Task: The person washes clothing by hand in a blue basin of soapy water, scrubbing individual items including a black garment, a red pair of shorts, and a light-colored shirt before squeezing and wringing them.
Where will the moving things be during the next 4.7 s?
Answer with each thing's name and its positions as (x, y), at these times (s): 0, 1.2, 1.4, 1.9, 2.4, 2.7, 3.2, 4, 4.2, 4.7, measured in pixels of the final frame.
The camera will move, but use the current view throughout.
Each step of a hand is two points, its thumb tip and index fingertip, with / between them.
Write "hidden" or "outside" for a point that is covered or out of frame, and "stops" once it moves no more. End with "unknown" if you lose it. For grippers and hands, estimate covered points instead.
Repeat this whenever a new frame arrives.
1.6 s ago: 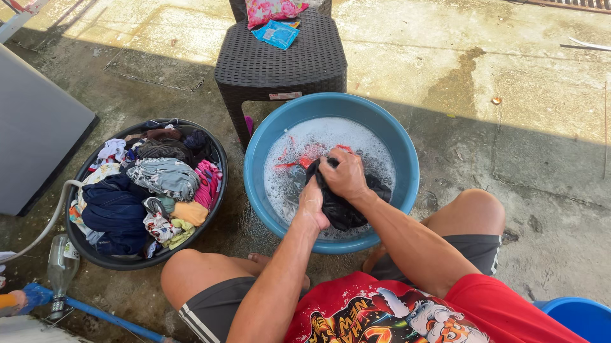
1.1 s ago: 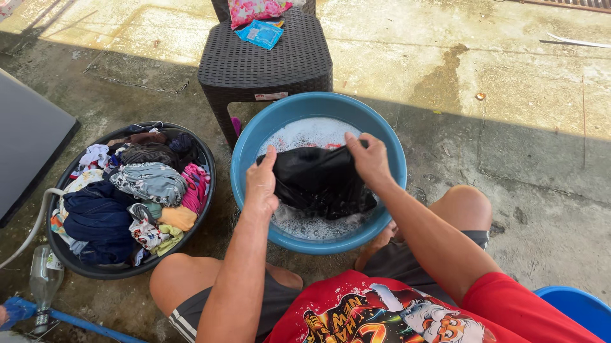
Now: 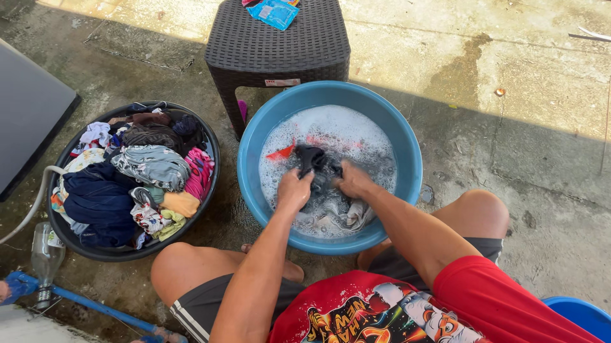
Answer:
black garment: (313, 164) (321, 149) (328, 148) (315, 168) (314, 172) (318, 159) (328, 181) (314, 187) (313, 190) (325, 170)
left hand: (313, 173)/(308, 176) (273, 152)/(281, 155) (280, 153)/(299, 166) (284, 147)/(301, 146) (288, 137)/(304, 142) (308, 138)/(298, 135) (331, 163)/(317, 153) (291, 153)/(321, 155) (293, 157)/(311, 155) (321, 154)/(313, 144)
right hand: (334, 184)/(344, 170) (363, 123)/(352, 121) (365, 134)/(345, 129) (315, 206)/(342, 140) (313, 168)/(319, 155) (334, 129)/(325, 137) (327, 148)/(316, 158) (319, 192)/(314, 181) (309, 213)/(305, 199) (352, 134)/(343, 145)

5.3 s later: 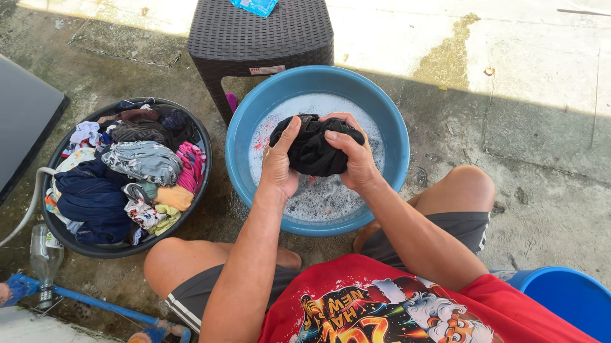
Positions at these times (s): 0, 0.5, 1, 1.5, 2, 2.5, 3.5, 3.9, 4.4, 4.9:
black garment: (315, 147) (319, 148) (312, 147) (298, 160) (321, 146) (345, 168) (334, 174) (312, 166) (81, 180) (81, 180)
left hand: (294, 124)/(300, 119) (306, 127)/(299, 116) (301, 126)/(299, 120) (280, 134)/(289, 119) (321, 130)/(323, 119) (355, 155)/(357, 151) (311, 160)/(315, 156) (301, 169)/(291, 160) (305, 182)/(285, 158) (316, 152)/(307, 128)
right hand: (334, 132)/(328, 119) (332, 137)/(326, 119) (333, 117)/(327, 116) (295, 166)/(298, 134) (331, 109)/(316, 118) (330, 124)/(326, 135) (339, 134)/(329, 149) (311, 162)/(324, 146) (293, 166)/(287, 128) (306, 144)/(290, 132)

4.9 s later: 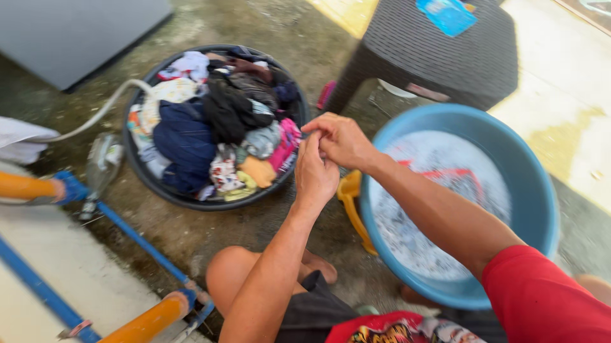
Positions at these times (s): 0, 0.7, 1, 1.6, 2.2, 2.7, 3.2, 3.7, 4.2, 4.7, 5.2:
red shorts: (444, 177) (314, 154) (320, 172) (325, 168) (327, 117) (324, 156) (328, 146) (322, 164) (329, 165) (323, 162) (325, 169)
left hand: (330, 152)/(323, 128) (310, 203)/(313, 181) (305, 184)/(298, 180) (298, 174)/(287, 161) (308, 110)/(300, 94) (318, 193)/(314, 186) (290, 133)/(297, 126) (309, 187)/(312, 182) (301, 160)/(303, 158) (299, 149)/(297, 147) (320, 187)/(316, 178)
right hand: (321, 144)/(306, 130) (350, 200)/(337, 173) (338, 198)/(341, 188) (349, 127)/(348, 119) (371, 92)/(367, 84) (347, 193)/(338, 174) (355, 118)/(352, 117) (345, 175)/(343, 162) (351, 147)/(349, 141) (341, 144)/(344, 138) (347, 190)/(345, 175)

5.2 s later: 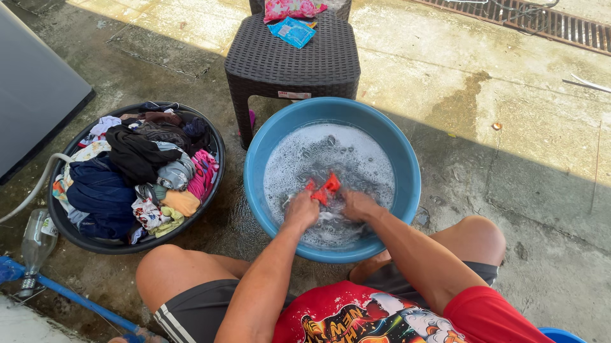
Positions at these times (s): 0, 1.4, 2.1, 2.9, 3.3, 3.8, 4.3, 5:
red shorts: (325, 189) (310, 189) (304, 188) (325, 153) stops
beige shirt with cartoon print: (329, 217) (329, 217) (329, 217) (329, 217) (338, 207) (337, 170) (328, 184) (337, 198)
left hand: (317, 205)/(314, 196) (284, 174)/(305, 166) (296, 173)/(312, 167) (322, 195)/(305, 177) (311, 220)/(315, 204) (298, 158)/(299, 166) (346, 214)/(336, 198) (304, 180)/(303, 176)
right hand: (343, 210)/(342, 195) (340, 178)/(331, 178) (331, 197)/(325, 187) (346, 205)/(354, 174) (346, 196)/(343, 195) (388, 138)/(381, 137) (354, 171)/(349, 170) (351, 185)/(333, 164)

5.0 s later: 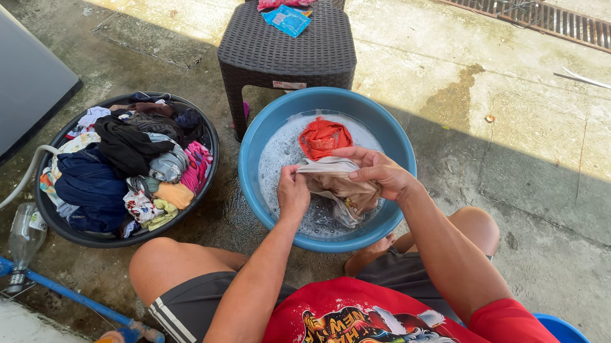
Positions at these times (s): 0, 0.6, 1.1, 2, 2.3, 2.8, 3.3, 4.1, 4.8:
beige shirt with cartoon print: (341, 188) (321, 197) (332, 183) (327, 197) (332, 198) (339, 183) (336, 181) (366, 198) (337, 175)
left hand: (303, 172)/(302, 167) (321, 163)/(324, 160) (296, 185)/(300, 174) (320, 226)/(321, 219) (334, 203)/(329, 203) (313, 191)/(312, 185) (303, 159)/(321, 158) (387, 211)/(397, 199) (332, 164)/(331, 156)
right hand: (352, 177)/(333, 155) (326, 191)/(330, 167) (350, 149)/(341, 150) (346, 220)/(340, 198) (339, 209)/(338, 184) (368, 136)/(354, 134) (365, 162)/(363, 148) (345, 193)/(332, 173) (361, 160)/(354, 169)

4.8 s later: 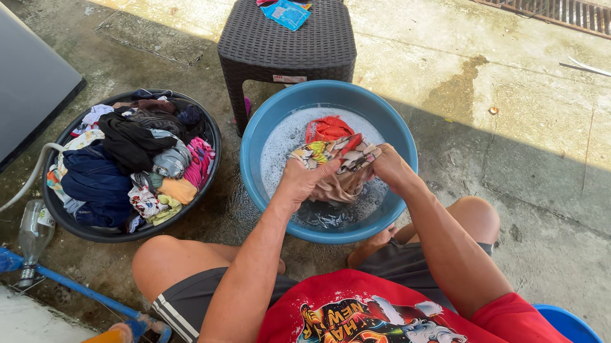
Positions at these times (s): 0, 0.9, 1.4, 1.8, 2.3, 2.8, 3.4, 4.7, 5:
beige shirt with cartoon print: (336, 170) (347, 172) (336, 192) (323, 194) (326, 190) (332, 190) (329, 162) (333, 166) (316, 184)
left hand: (330, 158)/(330, 150) (313, 162)/(338, 167) (325, 163)/(352, 170) (308, 165)/(318, 173) (334, 185)/(334, 183) (309, 163)/(320, 166) (295, 132)/(300, 127) (276, 139)/(286, 143) (305, 161)/(327, 172)
right hand: (360, 155)/(354, 163) (384, 116)/(384, 121) (330, 198)/(326, 184) (351, 198)/(359, 175) (336, 193)/(330, 193) (360, 176)/(346, 164) (369, 121)/(367, 120) (354, 170)/(356, 168) (304, 186)/(306, 187)

